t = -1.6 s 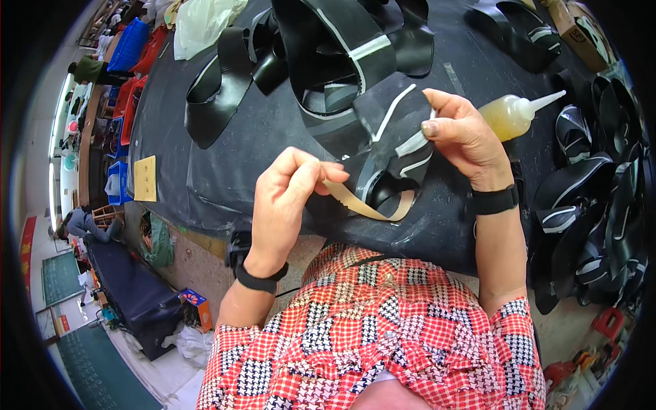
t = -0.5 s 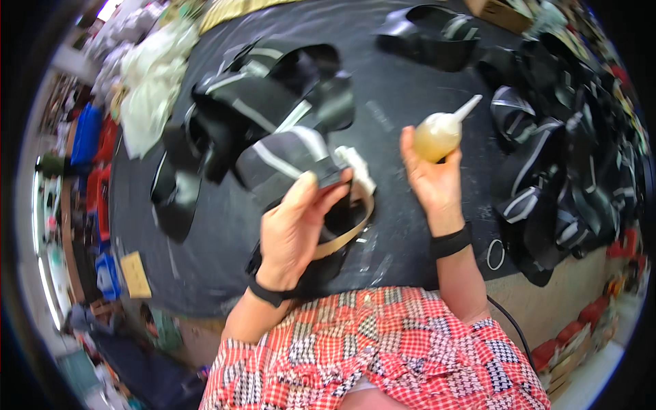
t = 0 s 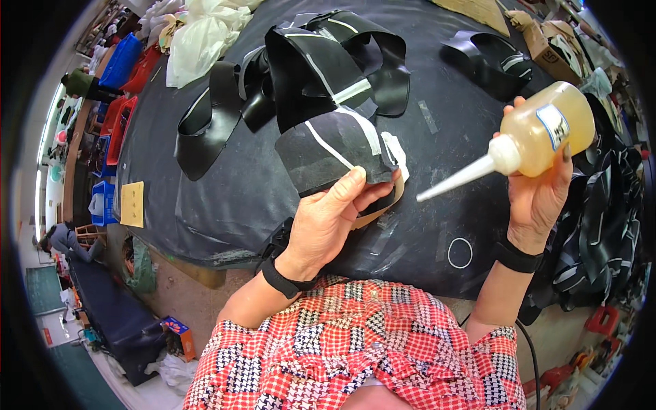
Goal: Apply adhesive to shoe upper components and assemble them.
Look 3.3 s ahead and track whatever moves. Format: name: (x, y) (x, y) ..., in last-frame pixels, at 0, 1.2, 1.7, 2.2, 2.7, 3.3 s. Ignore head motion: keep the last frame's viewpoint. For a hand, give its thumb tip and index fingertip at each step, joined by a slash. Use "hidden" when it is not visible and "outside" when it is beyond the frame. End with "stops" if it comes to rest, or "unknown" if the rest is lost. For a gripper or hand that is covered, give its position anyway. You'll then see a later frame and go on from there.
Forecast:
glue squeeze bottle: (541, 130) (551, 123) (551, 119) (555, 123) (546, 128) (548, 119)
black shoe upper with white tape: (333, 152) (344, 142) (345, 143) (346, 139) stops
left hand: (353, 169)/(378, 158) (372, 167)/(390, 165) (376, 167)/(392, 166) (375, 160)/(388, 161) stops
right hand: (564, 147)/(547, 103) (559, 139)/(563, 103) (565, 141)/(569, 104) (572, 142)/(570, 108) (567, 145)/(563, 105) (570, 136)/(565, 104)

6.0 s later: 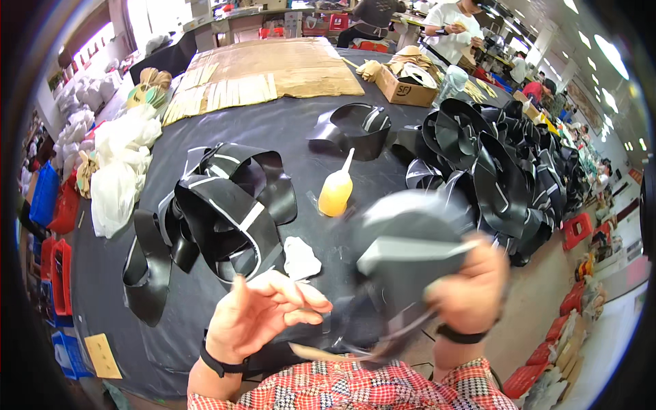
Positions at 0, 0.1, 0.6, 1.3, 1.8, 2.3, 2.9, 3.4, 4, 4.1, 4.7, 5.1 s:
black shoe upper with white tape: (408, 261) (494, 194) (363, 114) (344, 115) (348, 114) (339, 108) (344, 110) (343, 115) (344, 124) stops
tan strip: (323, 355) (430, 280) (358, 143) (346, 135) (358, 141) (354, 144) (356, 147) (333, 139) (308, 119) (314, 127) hidden hidden
left hand: (242, 273)/(294, 294) (287, 273)/(307, 289) (268, 292)/(278, 299) (276, 291)/(282, 300) (240, 201)/(242, 219) (330, 133)/(334, 130) (336, 133)/(338, 131) (314, 126)/(313, 125) (300, 110)/(302, 109) (310, 111)/(310, 110) (258, 140)/(264, 120) (267, 189)/(265, 178)
right hand: (429, 280)/(431, 236) (517, 133)/(508, 105) (348, 86)/(348, 81) (357, 97)/(359, 101) (369, 156)/(370, 148) (364, 125)/(368, 120) (371, 123)/(376, 125) (373, 126)/(379, 127) (346, 131)/(349, 114) (328, 109)/(325, 103) (365, 39)/(366, 46) (385, 64)/(387, 70)

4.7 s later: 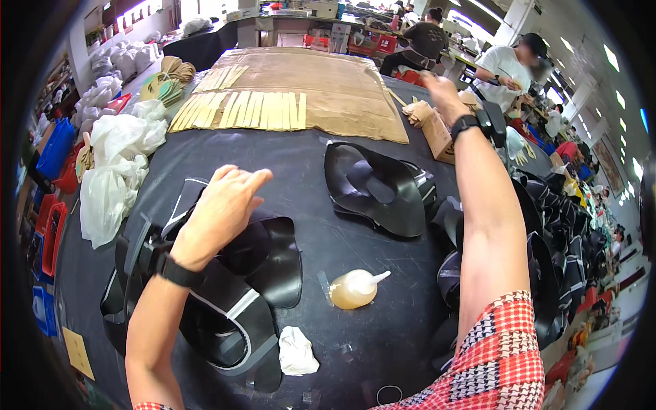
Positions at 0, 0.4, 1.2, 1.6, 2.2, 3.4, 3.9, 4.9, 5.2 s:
glue squeeze bottle: (354, 289) (354, 289) (354, 289) (354, 289) (354, 289) (354, 289) (354, 289) (374, 345) (409, 380)
black shoe upper with white tape: (234, 323) (234, 323) (223, 270) (245, 339) (239, 373) (239, 344) (217, 346) (228, 348) (226, 349)
left hand: (248, 203)/(258, 178) (245, 326)/(243, 316) (169, 320)/(170, 292) (172, 393)/(167, 357) outside outside/(260, 408) (211, 391)/(221, 376) outside/(240, 407) outside/(252, 407)
right hand: (407, 75)/(406, 84) (442, 131)/(443, 140) (214, 331)/(216, 315) outside outside (258, 398)/(255, 388) (363, 328)/(325, 331) (392, 374)/(373, 306) (421, 406)/(424, 354)

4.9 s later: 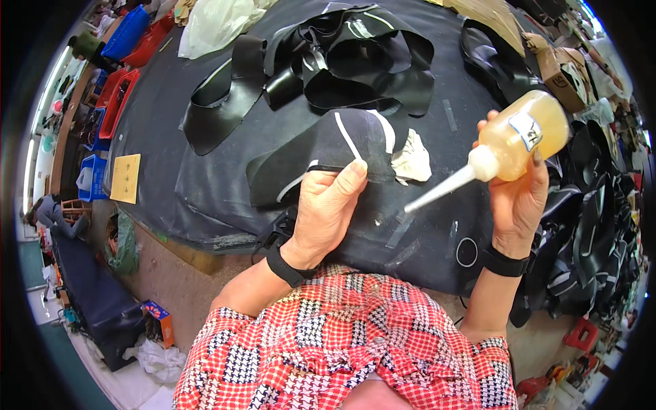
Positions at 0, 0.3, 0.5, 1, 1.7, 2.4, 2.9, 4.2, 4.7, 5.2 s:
glue squeeze bottle: (520, 136) (559, 148) (555, 149) (539, 147) (540, 135) (530, 148) (528, 143) (470, 115) stops
black shoe upper with white tape: (338, 147) (337, 151) (334, 152) (336, 151) (341, 146) (348, 144) (353, 147) (264, 211) (413, 217) (474, 205)
left hand: (352, 165)/(371, 158) (369, 181)/(383, 164) (370, 183)/(383, 168) (373, 179)/(387, 166) (379, 172)/(391, 161) (369, 163)/(384, 158) (366, 163)/(385, 156) (216, 248)/(250, 154) (420, 169)/(439, 142) (483, 186)/(479, 178)
right hand: (539, 153)/(519, 113) (572, 168)/(568, 130) (569, 168)/(567, 127) (550, 166)/(551, 128) (554, 151)/(552, 118) (541, 157)/(536, 128) (542, 153)/(538, 129) (481, 133)/(436, 107) (441, 206)/(408, 175) (457, 240)/(509, 214)

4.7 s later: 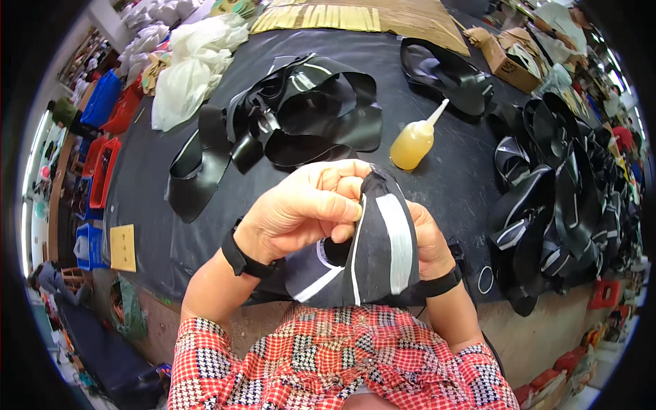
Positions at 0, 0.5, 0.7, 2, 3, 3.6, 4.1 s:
black shoe upper with white tape: (377, 246) (436, 220) (461, 241) (458, 90) (464, 86) stops
black shoe upper with white tape: (328, 84) (328, 84) (328, 84) (328, 84) (314, 72) (288, 139) (327, 211)
left hand: (357, 209)/(378, 178) (429, 204)/(425, 198) (470, 201)/(460, 194) (374, 229)/(374, 235) (291, 116)/(269, 85) (241, 153)/(258, 133) (317, 249)/(307, 215)
right hand: (398, 231)/(366, 210) (428, 256)/(472, 219) (479, 272)/(513, 222) (470, 53)/(481, 57) (332, 59)/(335, 65) (318, 110)/(302, 106) (337, 187)/(317, 192)

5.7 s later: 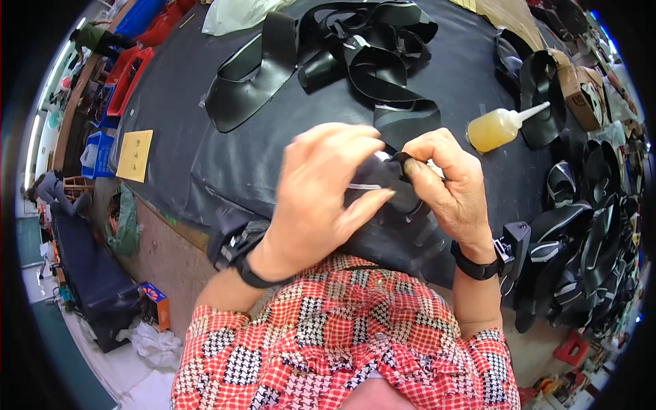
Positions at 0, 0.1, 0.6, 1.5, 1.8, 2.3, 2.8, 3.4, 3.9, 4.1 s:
black shoe upper with white tape: (395, 184) (399, 181) (377, 185) (387, 213) (390, 221) (393, 219) (391, 220) (393, 223) (394, 227) (388, 219)
left hand: (371, 193)/(372, 167) (376, 180)/(384, 142) (369, 145)/(368, 150) (381, 182)/(382, 188) (389, 192)/(385, 194) (393, 191)/(391, 192) (390, 191)/(389, 191) (396, 197)/(395, 195) (394, 199)/(392, 199) (389, 191)/(388, 192)
right hand: (412, 169)/(411, 160) (410, 159)/(408, 150) (396, 161)/(394, 147) (419, 183)/(416, 167) (407, 185)/(405, 185) (412, 179)/(410, 185) (410, 184)/(408, 187) (413, 187)/(410, 194) (426, 180)/(424, 188) (419, 205)/(427, 184)

